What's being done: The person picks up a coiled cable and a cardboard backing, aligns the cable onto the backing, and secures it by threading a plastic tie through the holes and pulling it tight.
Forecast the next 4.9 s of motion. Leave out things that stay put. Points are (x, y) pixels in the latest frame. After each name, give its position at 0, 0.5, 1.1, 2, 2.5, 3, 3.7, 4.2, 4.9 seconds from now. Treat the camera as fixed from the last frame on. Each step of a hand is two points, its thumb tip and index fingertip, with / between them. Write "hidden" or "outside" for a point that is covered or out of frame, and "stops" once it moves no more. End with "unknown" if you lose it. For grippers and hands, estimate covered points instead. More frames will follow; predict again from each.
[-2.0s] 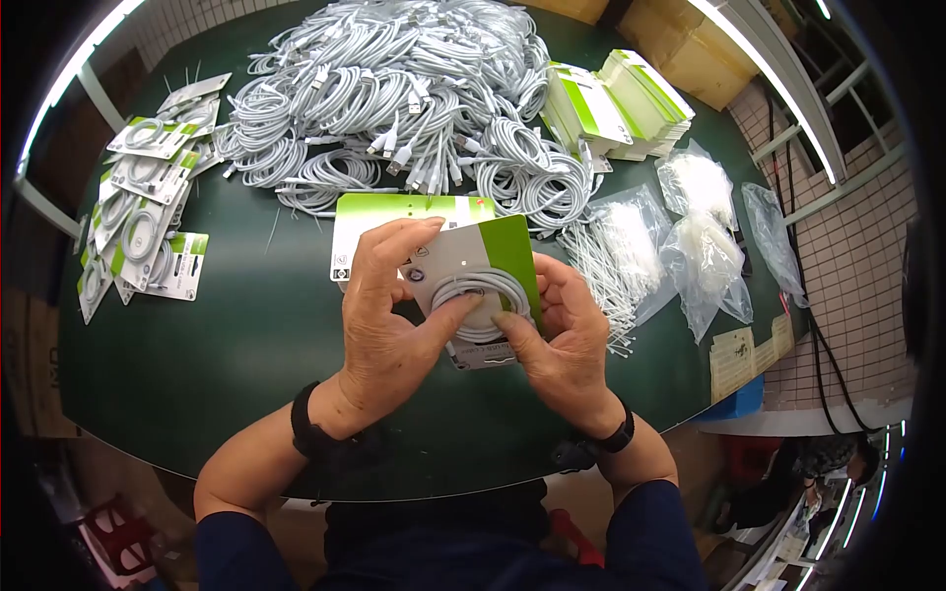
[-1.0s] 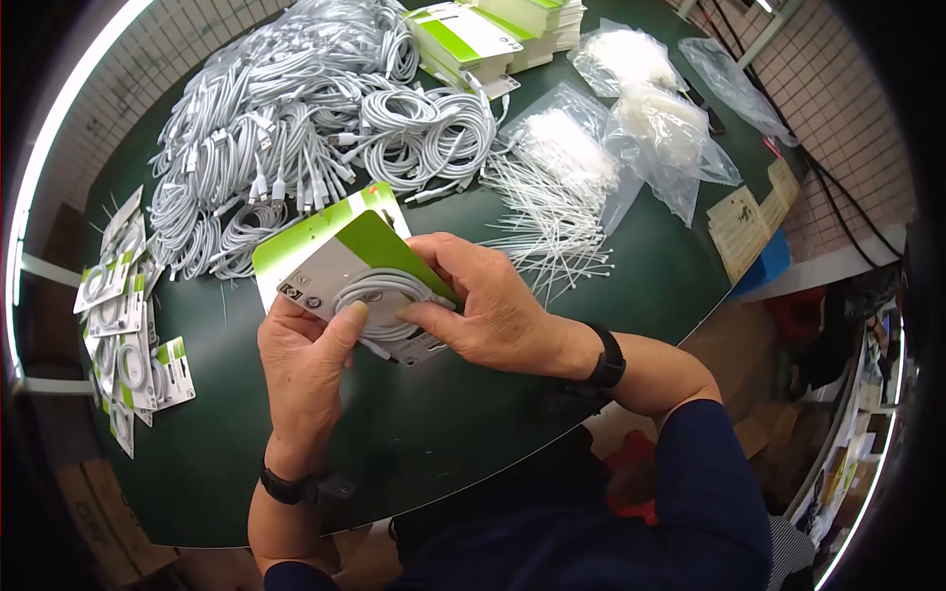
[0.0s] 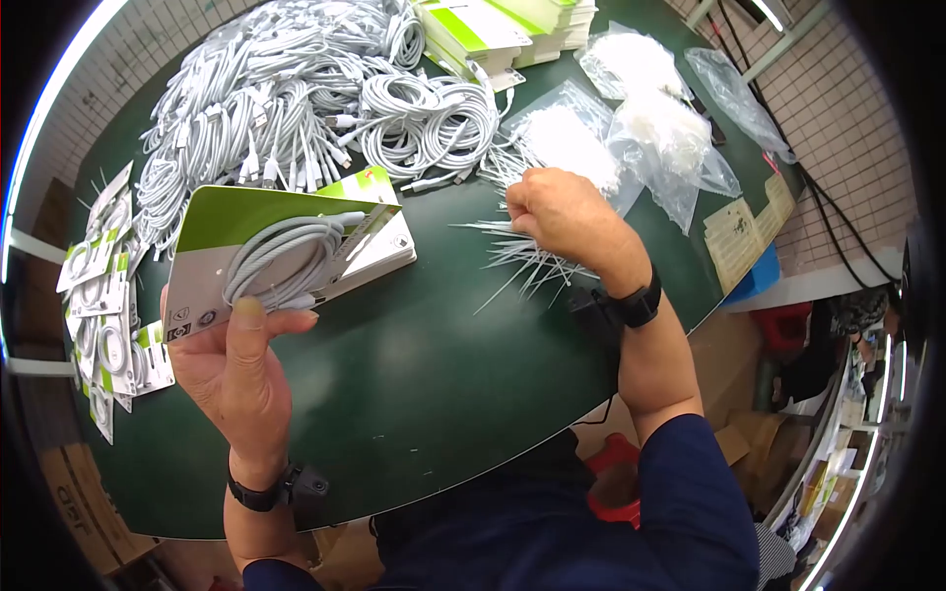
green and white backing card with coiled cable: (278, 254) (235, 269) (268, 270) (322, 272) (332, 268) (347, 262) (319, 256) stops
white plastic zip tie: hidden hidden hidden (486, 170) (514, 176) (484, 254) (434, 236) (432, 206) (437, 212)
left hand: (232, 304)/(227, 255) (190, 335)/(211, 284) unknown
right hand: (520, 220)/(526, 216) (505, 211)/(509, 204) (489, 202)/(488, 197) (486, 166)/(485, 159) (516, 136)/(516, 135) (447, 207)/(448, 201) (435, 247)/(419, 241) (437, 233)/(435, 229) (441, 221)/(445, 223)

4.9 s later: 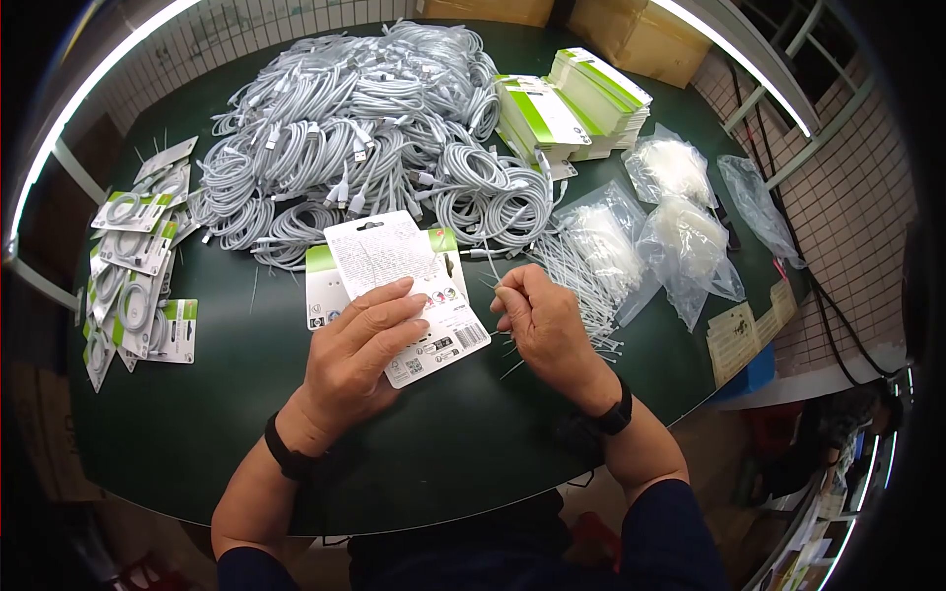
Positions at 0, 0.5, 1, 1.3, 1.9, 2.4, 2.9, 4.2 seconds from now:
green and white backing card with coiled cable: (404, 295) (403, 297) (405, 309) (405, 312) (410, 317) (449, 434) (470, 394) (434, 354)
white plastic zip tie: (497, 281) (493, 273) (529, 368) (494, 374) (488, 370) (555, 407) (489, 319) (467, 344)
left hand: (422, 348)/(421, 323) (420, 348)/(421, 325) (429, 354)/(406, 342) (431, 354)/(409, 346) (433, 364)/(423, 358) (490, 452)/(491, 447) (463, 373)/(460, 363) (429, 349)/(428, 313)
right hand: (499, 289)/(501, 291) (499, 288)/(506, 288) (483, 353)/(492, 342) (464, 365)/(468, 357) (458, 368)/(457, 359) (505, 441)/(505, 424) (483, 346)/(473, 353) (454, 348)/(454, 351)

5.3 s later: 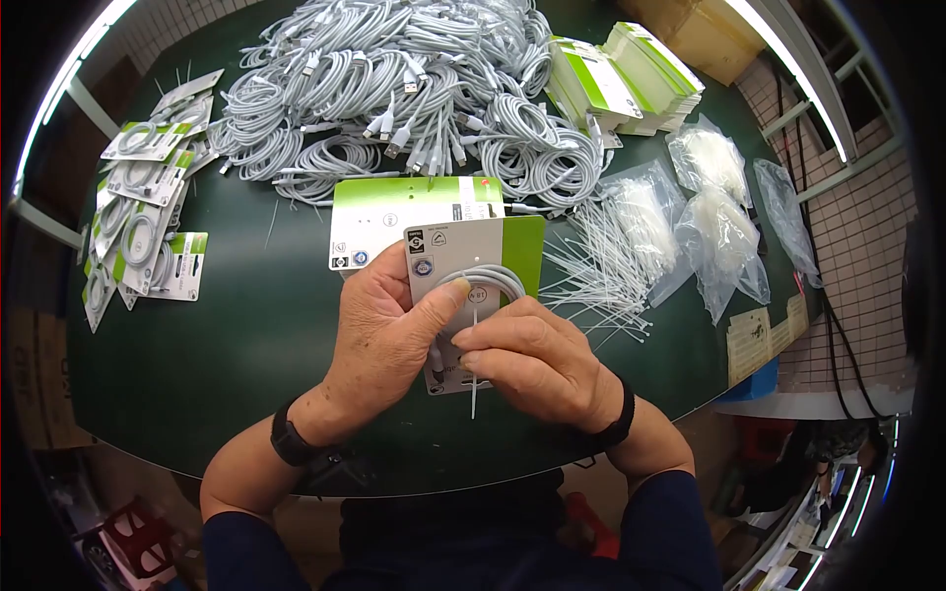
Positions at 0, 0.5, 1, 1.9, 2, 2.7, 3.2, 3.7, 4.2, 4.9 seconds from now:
green and white backing card with coiled cable: (473, 301) (470, 300) (479, 315) (481, 317) (481, 317) (479, 318) (479, 317) (481, 318) (484, 319) (482, 326)
white plastic zip tie: (475, 359) (475, 357) (518, 274) (492, 306) (494, 306) (491, 302) (494, 316) (488, 308) (499, 314) (497, 325)
left hand: (456, 285)/(466, 249) (455, 281)/(465, 250) (472, 296)/(480, 260) stops
right hand: (476, 360)/(472, 362) (475, 343)/(471, 340) (500, 301)/(514, 290) (505, 330)/(492, 327) (507, 324)/(496, 320) (500, 315)/(494, 313) (502, 310)/(505, 305) (501, 310)/(497, 311) (508, 299)/(507, 292) (513, 300)/(502, 288)

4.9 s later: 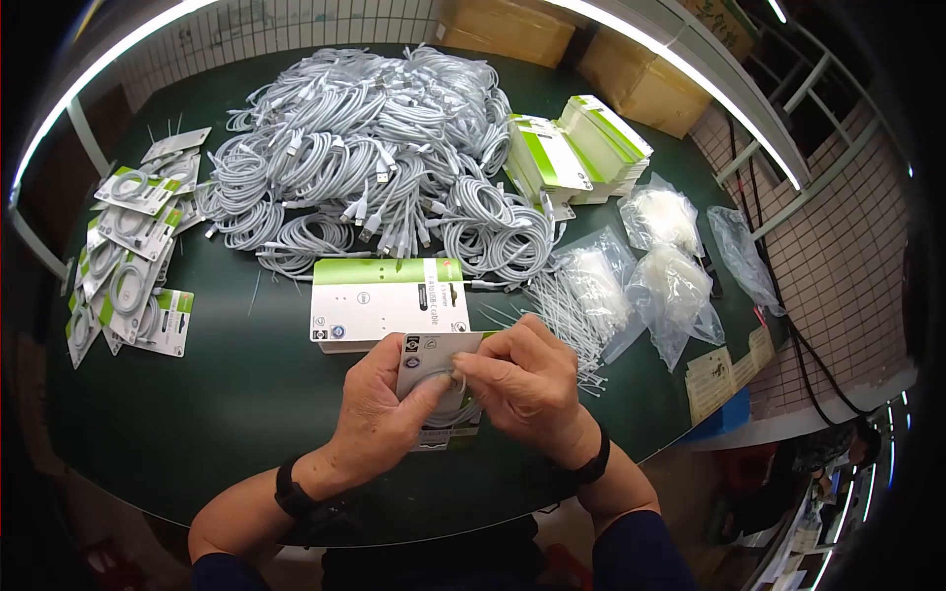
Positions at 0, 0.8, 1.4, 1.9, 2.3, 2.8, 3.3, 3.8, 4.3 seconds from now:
green and white backing card with coiled cable: (446, 390) (475, 405) (469, 409) (443, 406) (434, 383) (438, 382) (417, 356) (453, 337) (449, 331)
white plastic zip tie: (458, 389) (480, 407) (463, 398) (451, 375) (441, 355) (444, 349) (409, 316) (459, 290) (456, 284)
left hand: (445, 378)/(443, 345) (463, 405)/(464, 368) (473, 409)/(458, 367) (454, 382)/(439, 359) (438, 364)/(427, 326) (438, 360)/(429, 319) (414, 328)/(400, 288) (436, 357)/(435, 330) (430, 348)/(428, 322)
right hand: (472, 368)/(461, 358) (485, 365)/(476, 370) (468, 344)/(479, 343) (495, 316)/(505, 308) (458, 364)/(458, 347) (461, 358)/(467, 340) (438, 398)/(434, 350) (455, 376)/(458, 332) (477, 368)/(465, 326)

